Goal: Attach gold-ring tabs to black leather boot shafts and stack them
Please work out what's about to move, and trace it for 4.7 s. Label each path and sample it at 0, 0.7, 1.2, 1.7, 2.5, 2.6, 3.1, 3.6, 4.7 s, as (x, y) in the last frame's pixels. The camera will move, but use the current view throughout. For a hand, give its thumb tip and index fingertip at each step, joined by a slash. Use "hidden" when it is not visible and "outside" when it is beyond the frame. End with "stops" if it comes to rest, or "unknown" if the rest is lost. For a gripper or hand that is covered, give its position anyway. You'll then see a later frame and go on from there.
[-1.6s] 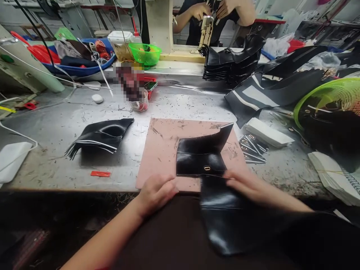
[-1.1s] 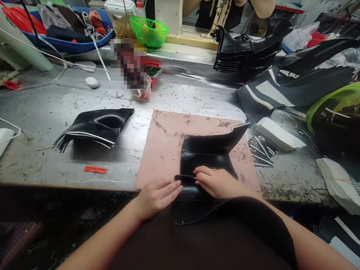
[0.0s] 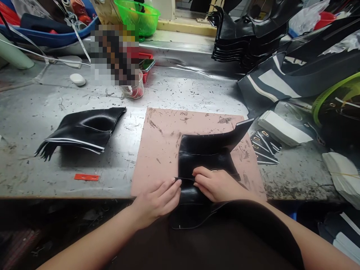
black leather boot panel with gold ring: (206, 153) (206, 153) (205, 150) (205, 150) (206, 147) (205, 147) (203, 144) (211, 143) (213, 143)
large black leather boot shaft piece: (217, 208) (216, 206) (212, 204) (213, 200) (216, 195) (215, 194) (212, 197) (216, 197) (212, 197)
left hand: (172, 195)/(179, 192) (177, 186)/(184, 184) (185, 185)/(200, 178) (193, 181)/(211, 175) (212, 180)/(218, 179) (210, 180)/(218, 179) (226, 184)/(225, 182) (195, 142)/(198, 127) (187, 189)/(187, 176)
right hand: (197, 183)/(196, 182) (210, 179)/(212, 181) (212, 177)/(217, 176) (225, 177)/(232, 181) (243, 172)/(244, 178) (241, 171)/(244, 178) (246, 179)/(246, 176) unknown

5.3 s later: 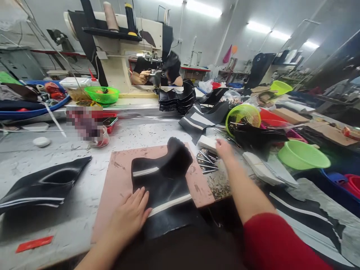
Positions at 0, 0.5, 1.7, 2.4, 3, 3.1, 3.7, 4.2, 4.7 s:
white reinforcement strip: (209, 142) (211, 142) (168, 178) (173, 186) (160, 190) (160, 191) (162, 192) (171, 184) (171, 184)
left hand: (149, 207)/(150, 194) (130, 188)/(134, 184) (156, 185)/(151, 178) (168, 193)/(171, 184) (150, 204)/(153, 198) (150, 204)/(153, 200) (148, 209)/(148, 204) (147, 211)/(147, 206) (145, 210)/(145, 206)
right hand: (214, 144)/(212, 143) (222, 151)/(220, 150) (185, 172)/(185, 168) (176, 180)/(172, 179) (157, 187)/(152, 187) (155, 187)/(148, 186) (147, 189)/(148, 191) (178, 180)/(176, 182) (206, 195)/(203, 189)

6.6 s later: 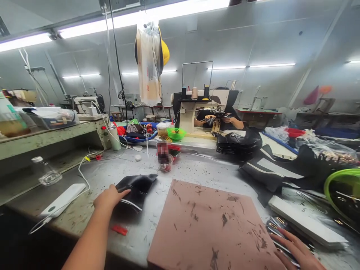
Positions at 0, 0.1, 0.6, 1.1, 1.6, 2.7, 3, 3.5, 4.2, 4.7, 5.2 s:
black leather boot panel with taped edge: (135, 189) (137, 190) (144, 182) (228, 219) (236, 233) (233, 233) (235, 235) (227, 227) (235, 225) (255, 225) (255, 225)
black tab with gold ring: hidden hidden hidden hidden hidden hidden hidden hidden (294, 230) (280, 246) (269, 251)
thin white tape backing strip: hidden hidden hidden (232, 246) outside outside outside outside hidden hidden hidden
left hand: (130, 187)/(115, 189) (130, 188)/(116, 183) (142, 173)/(140, 171) (208, 232)/(209, 226) (203, 244)/(206, 237) (205, 243)/(200, 232) (204, 241)/(199, 233) (199, 240)/(200, 235) (240, 256)/(237, 253) (283, 253)/(277, 253) (265, 251)/(273, 257)
right hand: (277, 250)/(268, 237) (268, 251)/(259, 237) outside/(247, 269) (251, 242)/(252, 227) (205, 249)/(200, 249) (204, 245)/(200, 246) (205, 246)/(200, 248) (293, 255)/(291, 252) (303, 234)/(300, 231) (288, 250)/(279, 242) (278, 252)/(269, 253)

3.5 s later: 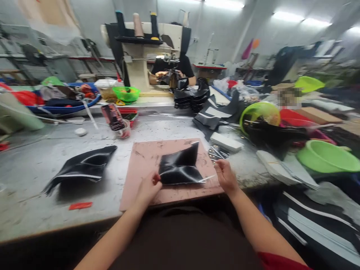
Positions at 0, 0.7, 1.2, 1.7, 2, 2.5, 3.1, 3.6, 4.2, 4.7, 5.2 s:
black tab with gold ring: hidden (220, 152) (211, 162) (205, 168) (206, 169) (207, 173) (200, 178) (197, 179) (194, 179) stops
left hand: (161, 184)/(161, 181) (189, 180)/(187, 179) (210, 166)/(208, 168) (202, 171)/(206, 171) (207, 172)/(207, 174) (203, 171)/(202, 169) (193, 177)/(194, 178) (192, 178)/(193, 179) (190, 179)/(187, 178) (190, 180)/(186, 178) (186, 183)/(180, 176)
right hand: (216, 166)/(216, 164) (223, 153)/(222, 152) (213, 163)/(209, 161) (208, 167)/(204, 170) (208, 168)/(205, 171) (219, 190)/(213, 186) (221, 164)/(218, 165) (221, 174)/(219, 174) (211, 189)/(198, 182) (210, 189)/(196, 182) (207, 191)/(194, 185)

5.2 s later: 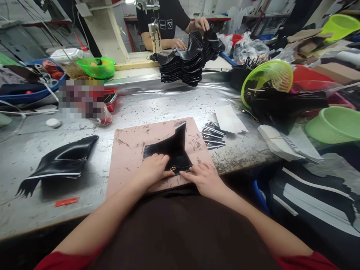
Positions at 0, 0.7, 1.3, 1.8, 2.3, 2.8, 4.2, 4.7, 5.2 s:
black tab with gold ring: (177, 170) (171, 162) stops
large black leather boot shaft piece: hidden hidden (277, 103) (273, 115) (229, 150) (169, 196) (170, 193) (166, 192) (172, 190)
left hand: (172, 173)/(164, 166) (167, 171)/(161, 165) (167, 165)/(161, 156) (157, 170)/(156, 163) (140, 182)/(146, 179) (133, 199)/(142, 193) (143, 202)/(149, 197) (146, 200)/(152, 194) (153, 192)/(163, 184)
right hand: (194, 179)/(180, 174) (215, 122)/(226, 112) (258, 107)/(256, 102) (271, 116)/(266, 117) unknown

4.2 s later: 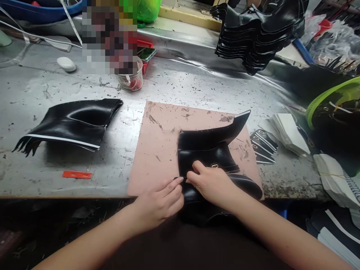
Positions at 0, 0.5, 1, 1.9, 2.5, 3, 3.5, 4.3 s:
black leather boot panel with taped edge: (207, 149) (205, 149) (204, 148) (203, 145) (202, 142) (213, 143) (310, 85) (235, 141)
black tab with gold ring: (217, 167) (217, 165) (214, 163) (214, 161) (214, 160) (214, 164) hidden hidden
large black leather boot shaft piece: (214, 202) (206, 200) (210, 201) (223, 196) (218, 194) (213, 189) (274, 135) (208, 190)
white reinforcement strip: hidden hidden hidden hidden hidden (296, 127) (289, 128) outside
left hand: (175, 201)/(182, 196) (176, 198)/(185, 193) (185, 190)/(199, 185) (209, 179)/(217, 177) (216, 174)/(222, 176) (213, 139)/(214, 129) (323, 178)/(283, 176) (209, 195)/(205, 169)
right hand: (188, 178)/(193, 179) (218, 178)/(220, 180) (216, 172)/(220, 173) (245, 166)/(245, 170) (240, 164)/(250, 165) (289, 143)/(283, 138) (293, 137)/(295, 145) outside

